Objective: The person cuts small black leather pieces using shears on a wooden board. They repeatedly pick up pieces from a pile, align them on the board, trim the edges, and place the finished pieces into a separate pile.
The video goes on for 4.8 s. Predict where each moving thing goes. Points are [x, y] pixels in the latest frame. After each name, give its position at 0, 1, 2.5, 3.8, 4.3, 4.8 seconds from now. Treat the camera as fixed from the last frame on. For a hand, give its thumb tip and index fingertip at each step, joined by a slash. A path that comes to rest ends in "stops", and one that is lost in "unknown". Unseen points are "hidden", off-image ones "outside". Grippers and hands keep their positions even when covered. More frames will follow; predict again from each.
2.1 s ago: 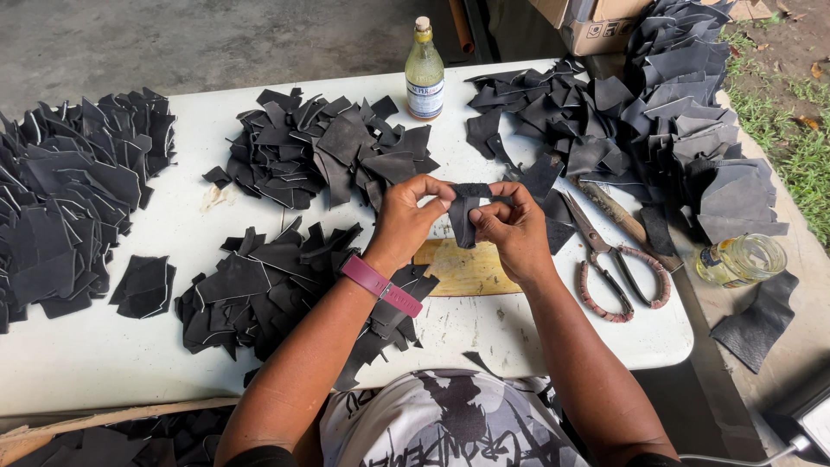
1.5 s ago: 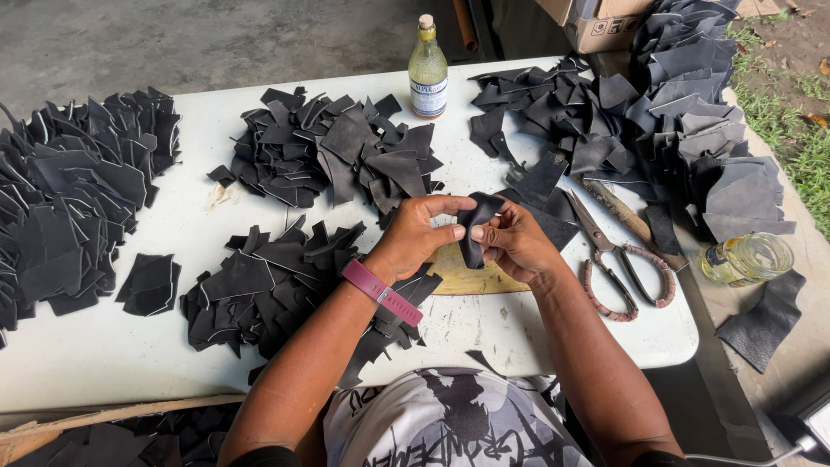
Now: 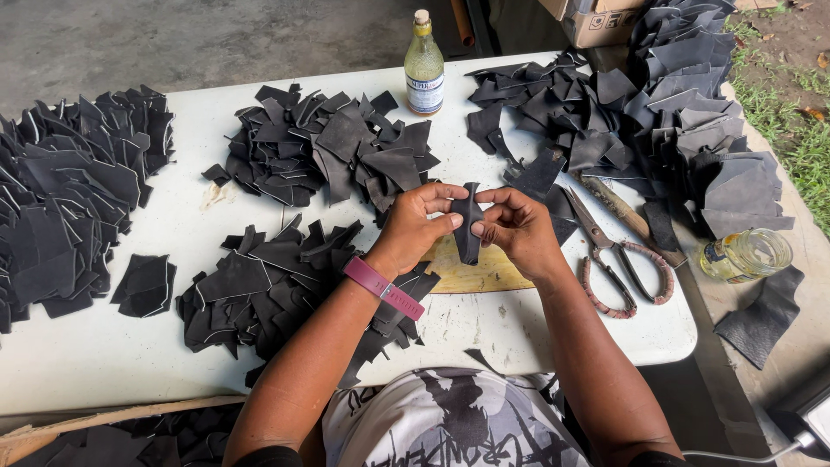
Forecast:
tapered black leather piece: [468, 222] [483, 210] [430, 96] [447, 198] [451, 221] [471, 256]
left hand: [460, 220]/[466, 194] [457, 235]/[467, 229] [424, 63]/[423, 76] [438, 177]/[434, 149] [445, 204]/[442, 199] [461, 240]/[455, 236]
right hand: [475, 225]/[477, 200] [489, 217]/[500, 218] [447, 138]/[467, 108] [458, 222]/[465, 203] [462, 248]/[466, 237] [488, 314]/[485, 286]

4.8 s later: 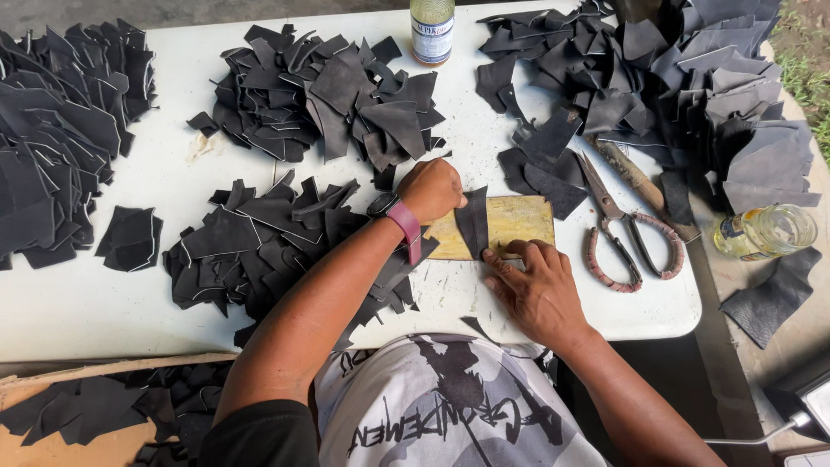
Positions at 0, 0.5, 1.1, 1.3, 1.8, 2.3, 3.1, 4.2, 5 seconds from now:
black leather strip: hidden hidden hidden hidden hidden hidden hidden [504, 148] [487, 124]
left hand: [463, 205]/[457, 200] [468, 197]/[467, 191] [458, 209]/[455, 197] [458, 207]/[457, 184] [452, 219]/[468, 208] [462, 220]/[469, 210] [459, 206]/[456, 193] [487, 142]/[476, 142] [481, 132]/[477, 123]
right hand: [488, 284]/[486, 254] [491, 290]/[483, 268] [471, 288]/[463, 254] [477, 294]/[468, 262] [479, 295]/[474, 266] [480, 296]/[473, 266] [483, 293]/[479, 267] [509, 162]/[502, 131] [541, 112]/[532, 96]

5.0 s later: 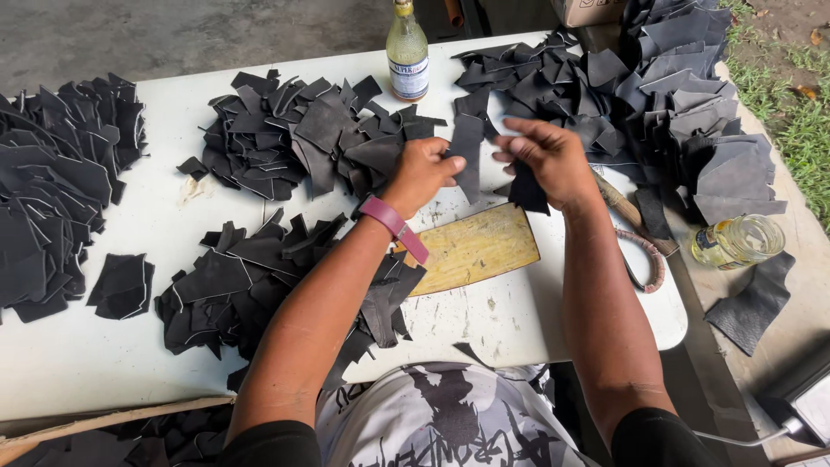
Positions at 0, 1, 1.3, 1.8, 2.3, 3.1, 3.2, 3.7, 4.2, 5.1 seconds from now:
yellow rectangular board: [472, 249] [472, 249] [472, 249] [472, 249] [472, 249] [474, 261] [477, 266] [486, 257] [478, 270] [478, 270]
black leather strip: [467, 153] [392, 288] [409, 303] hidden hidden hidden hidden hidden hidden hidden
small wedge-shaped black leather piece: [528, 188] [483, 179] [473, 186] hidden hidden hidden hidden hidden hidden hidden
pointed black leather piece: hidden hidden hidden [520, 168] [480, 190] [449, 272] [452, 277] [422, 288] [392, 300] [392, 300]
left hand: [462, 161]/[458, 152] [391, 263]/[384, 252] [451, 199]/[447, 183] [455, 329]/[467, 278] [427, 314]/[427, 291] [449, 252]/[443, 237] [457, 254]/[453, 240] [412, 286]/[422, 278] [380, 204]/[378, 202] [400, 204]/[389, 189]
right hand: [515, 140]/[506, 126] [508, 159]/[503, 129] [493, 169]/[489, 140] [520, 186]/[521, 167] [504, 172]/[509, 164] [476, 278]/[483, 217] [480, 256]/[481, 222] [501, 238]/[498, 223] [412, 183]/[411, 156] [482, 116]/[466, 88]

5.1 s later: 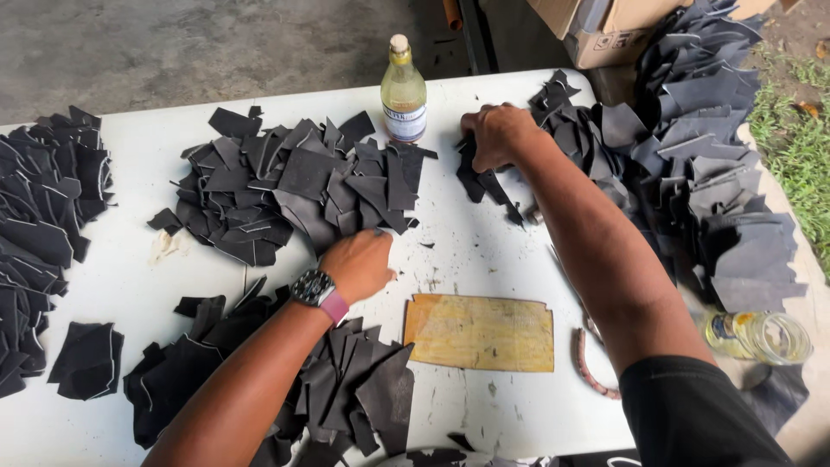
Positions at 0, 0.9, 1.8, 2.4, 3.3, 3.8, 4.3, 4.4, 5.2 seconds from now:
yellow rectangular board: [479, 333] [479, 333] [477, 361] [502, 296] [500, 296] [466, 227] [466, 262] [465, 278] [469, 278]
triangular black leather piece: hidden hidden hidden [464, 288] [455, 311] [441, 264] [437, 304] [440, 325] [444, 287]
left hand: [393, 272]/[382, 253] [499, 285]/[478, 254] [443, 254]/[445, 253] [452, 270]/[443, 259] [449, 303]/[442, 260] [428, 253]/[360, 197] [434, 265]/[421, 240] [444, 288]/[424, 264] [429, 262]/[417, 234]
right hand: [484, 168]/[467, 133] [538, 299]/[551, 254] [472, 380]/[477, 316] [518, 283]/[496, 254] [520, 282]/[505, 259] [526, 244]/[520, 212] [504, 270]/[509, 216] [498, 284]/[500, 222] [511, 268]/[516, 238]

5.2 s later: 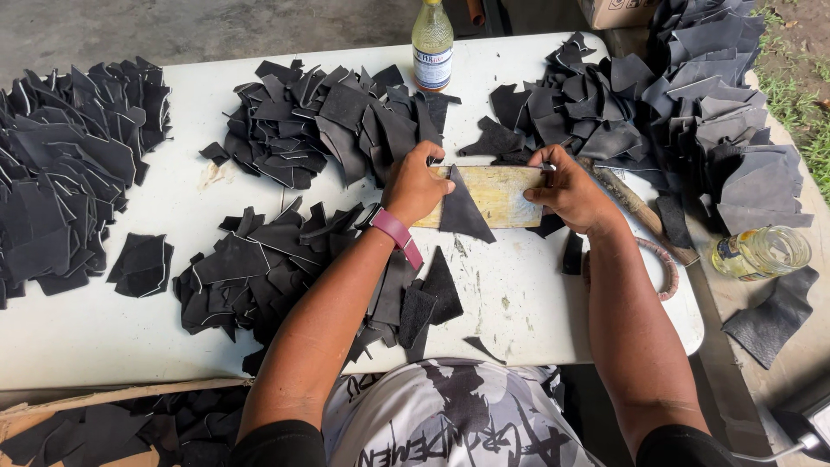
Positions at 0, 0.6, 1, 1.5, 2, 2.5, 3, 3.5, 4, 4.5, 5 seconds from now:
yellow rectangular board: [485, 197] [558, 130] [589, 110] [543, 167] [518, 224] [518, 224] [518, 224] [518, 224] [512, 224] [527, 225] [528, 223]
triangular black leather piece: [462, 210] [370, 102] hidden hidden hidden hidden hidden hidden hidden hidden hidden
notched black leather piece: hidden hidden hidden hidden [501, 167] [487, 180] [492, 186] [496, 215] [490, 218] [506, 210] [506, 210]
left hand: [449, 186]/[439, 160] [383, 121]/[368, 94] [481, 156]/[475, 131] [429, 135]/[417, 110] [484, 189]/[488, 181] [485, 171]/[479, 138] [476, 222]/[465, 211] [493, 252]/[494, 222] [491, 256]/[491, 221] [495, 255]/[502, 216] [498, 236]/[498, 223]
right hand: [524, 194]/[529, 166] [612, 150]/[625, 120] [640, 147]/[661, 121] [599, 160]/[603, 130] [508, 192]/[506, 165] [490, 207]/[486, 175] [538, 152]/[545, 135] [515, 174]/[522, 158] [499, 214]/[507, 186] [531, 196]/[529, 186] [533, 197]/[539, 184]

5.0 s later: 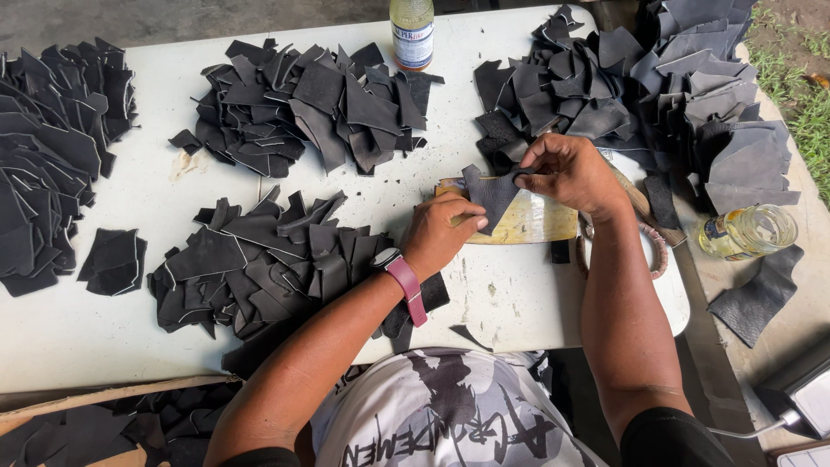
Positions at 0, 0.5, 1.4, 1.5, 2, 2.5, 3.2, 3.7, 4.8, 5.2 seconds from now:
notched black leather piece: [490, 196] [492, 200] [501, 191] [499, 183] [377, 87] hidden hidden hidden hidden hidden
four-sided black leather piece: hidden hidden hidden hidden [518, 154] [495, 145] [497, 160] [481, 204] [487, 218] [476, 225]
left hand: [482, 223]/[483, 210] [479, 235]/[479, 219] [485, 231]/[488, 183] [487, 209]/[483, 165] [377, 93]/[368, 66] [483, 146]/[484, 142] [473, 184]/[467, 152] [473, 208]/[477, 214] [483, 207]/[468, 201] [477, 235]/[447, 224]
right hand: [518, 182]/[524, 168] [525, 181]/[526, 165] [525, 164]/[524, 152] [524, 153]/[525, 144] [515, 169]/[524, 133] [508, 173]/[509, 152] [506, 154]/[506, 139] [517, 163]/[510, 151] [512, 193]/[506, 182] [502, 178]/[516, 143]

